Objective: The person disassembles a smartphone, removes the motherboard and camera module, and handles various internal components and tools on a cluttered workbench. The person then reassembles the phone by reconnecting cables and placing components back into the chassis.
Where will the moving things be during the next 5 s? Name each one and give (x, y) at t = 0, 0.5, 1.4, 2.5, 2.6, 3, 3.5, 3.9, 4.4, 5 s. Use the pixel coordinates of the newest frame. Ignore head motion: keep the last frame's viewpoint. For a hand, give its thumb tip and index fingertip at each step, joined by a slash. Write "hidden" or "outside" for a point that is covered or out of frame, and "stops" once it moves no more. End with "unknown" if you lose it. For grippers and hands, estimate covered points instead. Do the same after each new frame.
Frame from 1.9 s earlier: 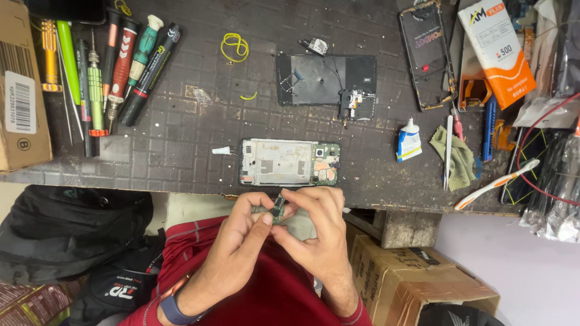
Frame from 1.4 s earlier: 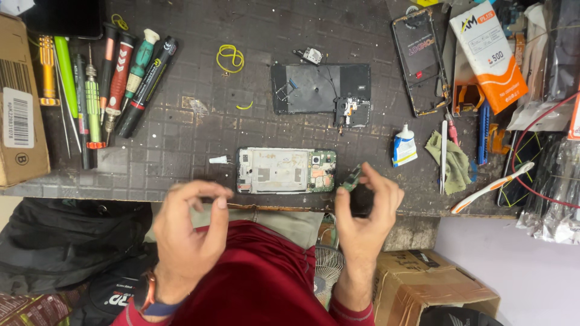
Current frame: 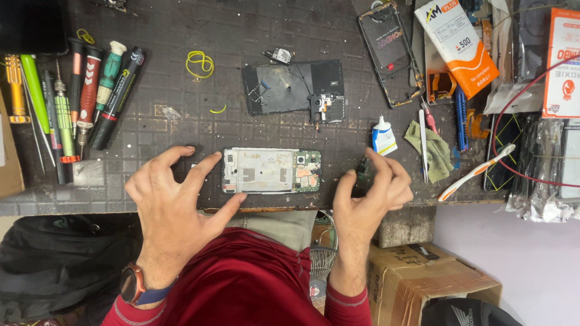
tiny gold and black flex component: (317, 128) (318, 129) hidden (260, 220) (263, 216) (263, 215) hidden hidden hidden (382, 171)
left hand: (239, 196)/(215, 157) (241, 195)/(218, 158) (245, 204)/(226, 171) (259, 230)/(255, 219) (255, 223)/(253, 218) (259, 224)/(257, 219) (245, 199)/(221, 175) (238, 206)/(217, 189) (236, 209)/(216, 196) (236, 210)/(218, 199)
right hand: (351, 175)/(369, 153) (319, 136)/(326, 130) (329, 179)/(328, 174) (270, 218)/(274, 213) (270, 218)/(274, 213) (268, 220)/(276, 211) (370, 184)/(373, 181) (374, 176)/(384, 164) (348, 183)/(368, 169) (373, 184)/(375, 180)

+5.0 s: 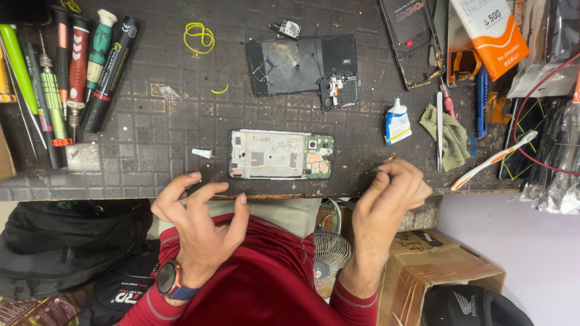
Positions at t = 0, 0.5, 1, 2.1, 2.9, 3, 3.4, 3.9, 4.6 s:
black motherboard cover with metal shield: (339, 91) (339, 91) (339, 91) (339, 91) (339, 91) (339, 91) (332, 84) (327, 78) (327, 78)
orange and white box: (492, 26) (492, 26) (492, 26) (492, 26) (492, 26) (492, 26) (492, 26) (492, 26) (578, 36)
left hand: (239, 196)/(220, 185) (239, 197)/(224, 188) (236, 196)/(223, 189) (238, 193)/(232, 186) (241, 190)/(237, 185) (243, 191)/(237, 183) (244, 190)/(241, 185) (240, 194)/(237, 188) (237, 194)/(233, 189)
right hand: (382, 172)/(384, 167) (302, 183)/(340, 120) (303, 186)/(328, 132) (378, 149)/(414, 129) (344, 121)/(379, 56) (332, 111)/(356, 33) (322, 103)/(342, 42) (390, 53)/outside (561, 55)/outside

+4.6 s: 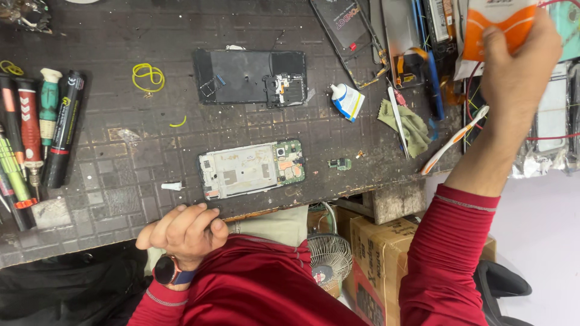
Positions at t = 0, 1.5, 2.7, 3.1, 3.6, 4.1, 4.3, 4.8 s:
dark phone back cover: (250, 77) (250, 77) (250, 77) (250, 77) (259, 66) (288, 17) (321, 0) (276, 54)
black motherboard cover with metal shield: (285, 90) (285, 90) (285, 90) (285, 90) (297, 71) (349, 22) (368, 14) (322, 72)
orange and white box: (498, 18) (534, 49) stops
green cloth: (406, 127) (406, 106) hidden (428, 116) stops
SIM card tray: (213, 86) (213, 86) (213, 86) (213, 86) (217, 78) (231, 93) stops
black phone frame with printed screen protector: (351, 36) (351, 36) (347, 26) (340, 15) stops
right hand: (494, 34)/(508, 16) (405, 116)/(416, 111) (377, 59)/(412, 41) (382, 62)/(408, 17) (289, 96)/(301, 43) (326, 37)/outside (335, 25)/(357, 0) (330, 72)/(316, 65)

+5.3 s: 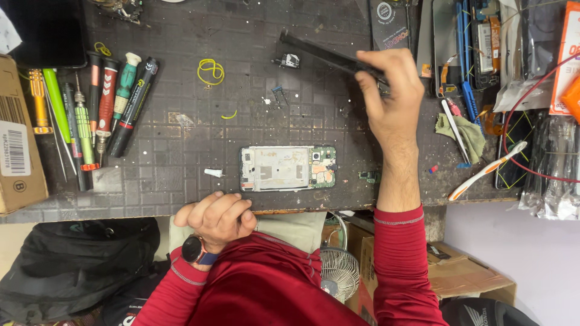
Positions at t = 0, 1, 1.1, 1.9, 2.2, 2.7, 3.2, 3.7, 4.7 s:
dark phone back cover: (331, 57) (350, 39) (350, 41) (321, 60) (315, 61) stops
black motherboard cover with metal shield: (378, 80) (415, 65) (416, 64) (379, 66) (381, 62) (377, 61) (361, 78) stops
left hand: (250, 207)/(249, 201) (248, 208)/(247, 202) (246, 208)/(246, 202) (215, 216)/(218, 223) (217, 206)/(221, 209) (219, 207)/(226, 211) (225, 206)/(231, 211) stops
right hand: (360, 74)/(363, 57) (390, 59)/(417, 54) (390, 58)/(415, 55) (365, 64)/(378, 51) (374, 61)/(377, 54) (392, 58)/(400, 34) (435, 64)/(433, 57) (386, 171)/(409, 156) (385, 179)/(397, 169)

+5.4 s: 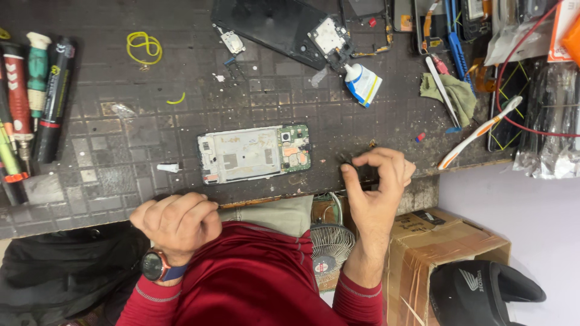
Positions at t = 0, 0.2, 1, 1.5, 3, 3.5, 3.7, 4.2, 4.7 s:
small green circuit board: (348, 162) (347, 172) (215, 162) (212, 164) (218, 167) (216, 171) (207, 165) (199, 163) (200, 164)
left hand: (207, 198)/(213, 204) (210, 195)/(215, 197) (216, 182)/(207, 174) (217, 182)/(210, 175) (218, 184)/(212, 178) (214, 185)/(209, 169) (210, 187)/(206, 168) (194, 189)/(190, 170) (195, 189)/(195, 175)
right hand: (345, 168)/(359, 164) (344, 173)/(355, 168) (221, 153)/(219, 146) (222, 159)/(211, 150) (227, 184)/(223, 182) (226, 190)/(221, 187) (215, 190)/(216, 181) (209, 191)/(210, 176) (210, 190)/(210, 175)

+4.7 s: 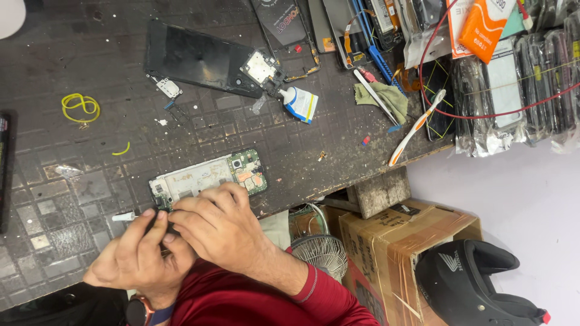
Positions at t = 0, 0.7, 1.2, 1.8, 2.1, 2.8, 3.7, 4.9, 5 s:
small green circuit board: (163, 205) (184, 202) (188, 199) (188, 201) (188, 201) (187, 201) (186, 202) (187, 187) (190, 189)
left hand: (164, 230)/(162, 216) (178, 225)/(173, 232) (184, 222)/(175, 232) (181, 222)/(170, 223) (184, 223)/(178, 213) (179, 226)/(164, 219) (178, 226)/(163, 220) (192, 198)/(189, 173) (193, 200)/(193, 176)
right hand: (177, 228)/(175, 214) (186, 220)/(178, 187) (187, 223)/(176, 188) (190, 222)/(174, 187) (189, 222)/(172, 190) (183, 213)/(176, 190) (215, 220)/(210, 149) (211, 177)/(211, 144) (207, 177)/(210, 150)

